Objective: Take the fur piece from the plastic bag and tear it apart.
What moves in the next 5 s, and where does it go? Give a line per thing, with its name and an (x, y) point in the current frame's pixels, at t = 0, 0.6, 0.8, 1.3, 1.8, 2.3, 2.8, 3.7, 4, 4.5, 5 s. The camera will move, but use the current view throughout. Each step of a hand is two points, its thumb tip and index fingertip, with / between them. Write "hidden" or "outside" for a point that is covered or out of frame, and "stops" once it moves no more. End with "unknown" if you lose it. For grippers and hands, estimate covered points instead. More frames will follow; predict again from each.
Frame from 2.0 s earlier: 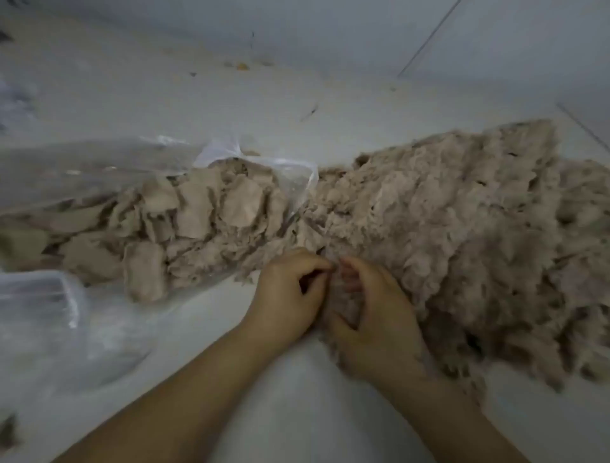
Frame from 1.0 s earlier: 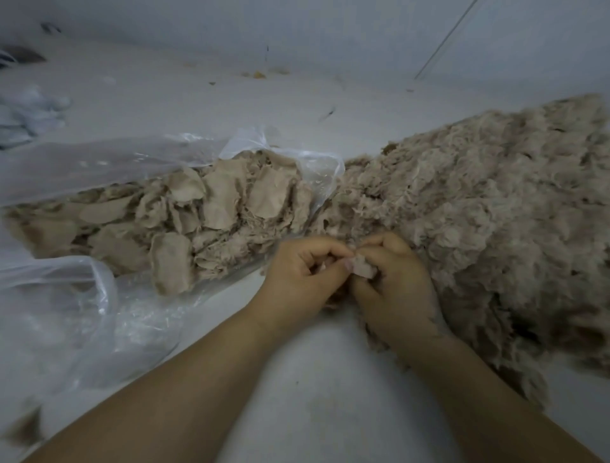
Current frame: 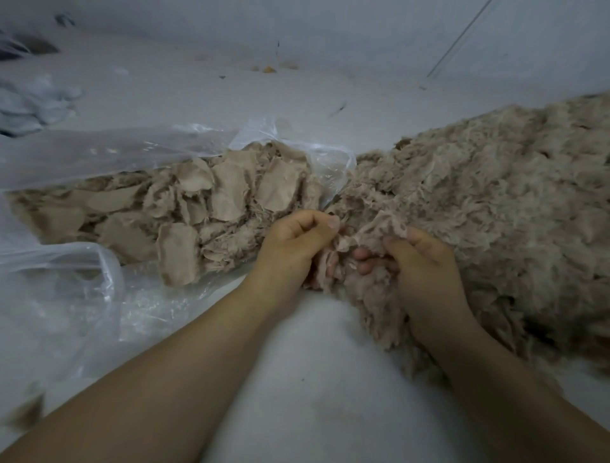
beige fur piece: (367, 236) (366, 228) (368, 232) (353, 253) (348, 234) (326, 263) (343, 257) (345, 253) (293, 212) hidden hidden
left hand: (339, 223)/(343, 233) (323, 225)/(329, 244) (319, 230)/(325, 246) (333, 223)/(343, 238) (327, 230)/(330, 228) (322, 239)/(316, 257) (323, 211)/(318, 249) (335, 229)/(324, 245) (286, 198)/(291, 205) (277, 217)/(276, 219) (267, 244)/(275, 237)
right hand: (384, 238)/(363, 241) (380, 238)/(360, 239) (379, 241)/(361, 241) (357, 241)/(355, 263) (356, 242)/(356, 238) (360, 264)/(368, 263) (348, 246)/(333, 251) (353, 242)/(338, 253) (350, 249)/(345, 265) (319, 281)/(312, 249) (316, 290)/(308, 276)

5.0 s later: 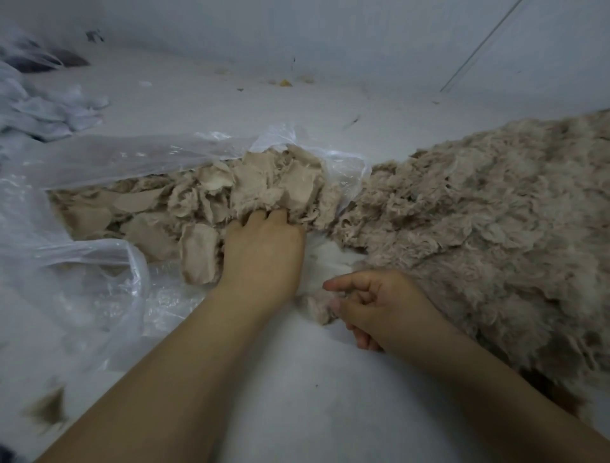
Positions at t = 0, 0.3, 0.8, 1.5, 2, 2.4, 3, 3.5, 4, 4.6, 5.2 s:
beige fur piece: (322, 305) (322, 305) (322, 305) (339, 284) (362, 276) (356, 268) (355, 296) (368, 294) (375, 295) (382, 263) (307, 208)
left hand: (282, 249)/(289, 243) (304, 259)/(293, 265) (267, 232)/(260, 232) (266, 241)/(262, 240) (363, 261)/(354, 267) (340, 239)/(337, 267) (358, 262)/(358, 267) (360, 257)/(350, 267) (352, 245)/(336, 271) (365, 270)/(351, 271) (295, 198)/(305, 199)
right hand: (330, 296)/(322, 283) (337, 289)/(329, 284) (330, 297)/(328, 285) (346, 288)/(344, 299) (364, 264)/(372, 282) (375, 245)/(375, 273) (347, 285)/(355, 294) (361, 277)/(356, 292) (365, 258)/(352, 283) (362, 254)/(376, 280) (359, 261)/(345, 280)

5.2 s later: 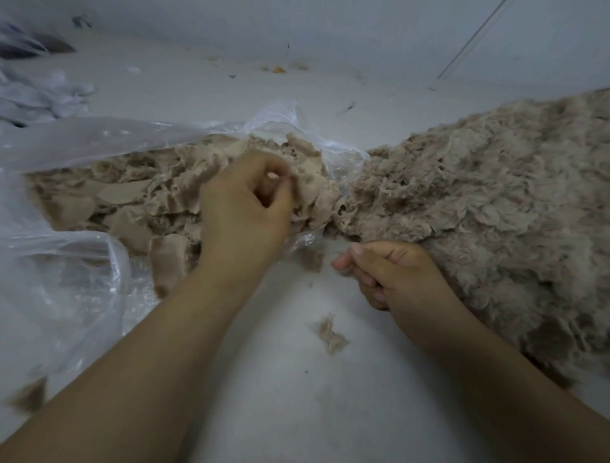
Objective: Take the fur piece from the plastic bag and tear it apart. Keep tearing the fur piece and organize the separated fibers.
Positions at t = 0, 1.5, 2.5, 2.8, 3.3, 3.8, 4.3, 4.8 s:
beige fur piece: hidden hidden hidden (364, 200) (361, 215) (364, 199) (372, 241) (360, 229)
clear plastic bag of fur pieces: (188, 191) (175, 190) (181, 190) stops
left hand: (284, 182)/(294, 182) (292, 235)/(312, 224) (349, 205)/(345, 213) (352, 225)/(350, 234) (366, 248)/(368, 268) (361, 191)/(360, 212) (353, 245)/(362, 250) (336, 238)/(350, 251)
right hand: (350, 246)/(336, 266) (350, 258)/(327, 234) (365, 238)/(369, 243) (369, 230)/(363, 239) (366, 236)/(371, 242) (369, 228)/(364, 241) (384, 215)/(373, 239) (361, 222)/(366, 255)

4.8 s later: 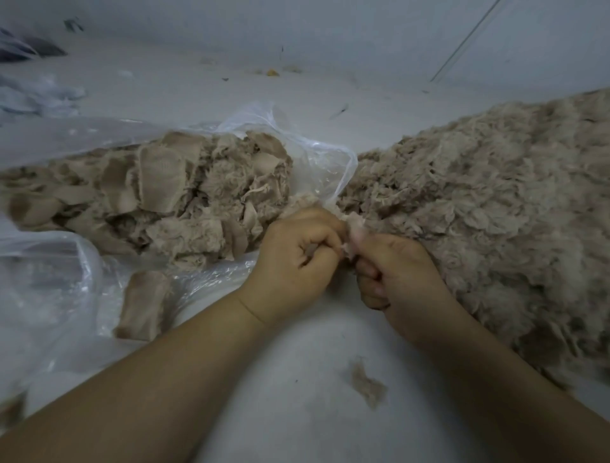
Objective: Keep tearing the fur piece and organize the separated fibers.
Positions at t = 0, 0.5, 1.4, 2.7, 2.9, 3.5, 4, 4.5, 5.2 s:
beige fur piece: (351, 234) (355, 242) (348, 244) (342, 245) (344, 235) (356, 242) (361, 266) (356, 253) (344, 259)
left hand: (326, 243)/(340, 256) (345, 234)/(336, 232) (346, 252)/(344, 190) (336, 230)/(328, 236) (333, 225)/(330, 220) (342, 238)/(332, 249) (330, 319)/(314, 327) (359, 294)/(325, 292) (345, 234)/(336, 250)
right hand: (352, 226)/(357, 260) (345, 233)/(365, 265) (363, 225)/(353, 250) (369, 232)/(375, 247) (359, 251)/(365, 273) (370, 224)/(361, 245) (377, 224)/(357, 238) (367, 224)/(370, 257) (351, 239)/(352, 259)

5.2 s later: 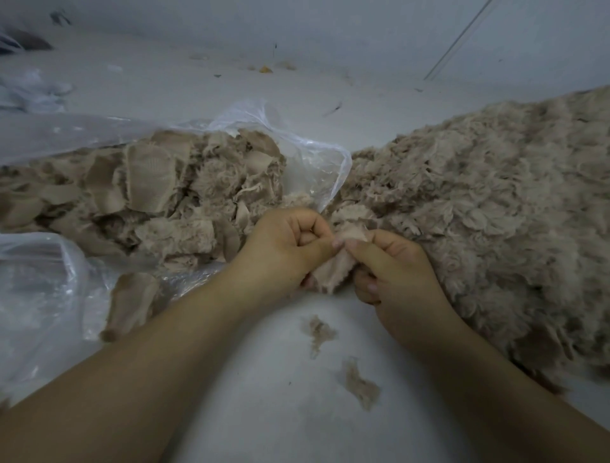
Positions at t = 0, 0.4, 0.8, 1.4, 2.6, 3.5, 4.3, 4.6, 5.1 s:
beige fur piece: (338, 259) (342, 254) (340, 244) (338, 233) (348, 262) (331, 244) (286, 198) stops
beige fur piece: hidden hidden hidden hidden hidden hidden (326, 236) (349, 247) (355, 246)
left hand: (339, 234)/(330, 250) (336, 227)/(332, 244) (320, 202)/(316, 229) (327, 221)/(319, 237) (350, 252)/(346, 268) (329, 227)/(323, 241) (324, 249)/(324, 230) (344, 240)/(348, 251) (377, 280)/(356, 295)
right hand: (345, 238)/(346, 259) (340, 239)/(335, 261) (350, 233)/(338, 256) (355, 230)/(343, 260) (331, 259)/(320, 243) (361, 228)/(355, 251) (349, 251)/(334, 260) (332, 249)/(326, 252) (362, 224)/(340, 253)

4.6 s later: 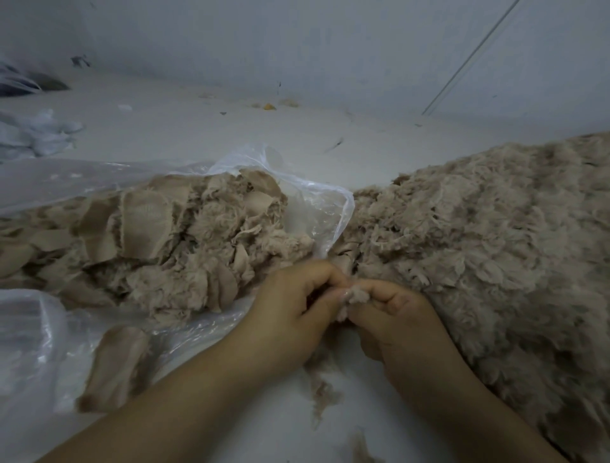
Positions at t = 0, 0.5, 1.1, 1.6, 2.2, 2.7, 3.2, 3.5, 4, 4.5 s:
beige fur piece: (353, 297) (359, 296) (340, 281) (307, 284) (338, 292) (341, 305) (320, 268) (294, 247) (297, 238) (297, 238)
beige fur piece: hidden hidden hidden hidden hidden hidden hidden (337, 283) (343, 278) (352, 296)
left hand: (347, 290)/(351, 303) (385, 340)/(361, 354) (320, 261)/(315, 291) (303, 267)/(297, 285) (332, 287)/(339, 281) (355, 305)/(347, 310) (303, 248)/(295, 257) (289, 243)/(276, 224) (321, 284)/(331, 278) (343, 296)/(352, 310)
right hand: (335, 299)/(329, 303) (366, 274)/(344, 304) (374, 266)/(356, 308) (369, 277)/(378, 299) (360, 276)/(352, 308) (356, 278)/(359, 299) (349, 294)/(354, 315) (355, 280)/(363, 311) (362, 280)/(366, 316) (361, 280)/(347, 276)

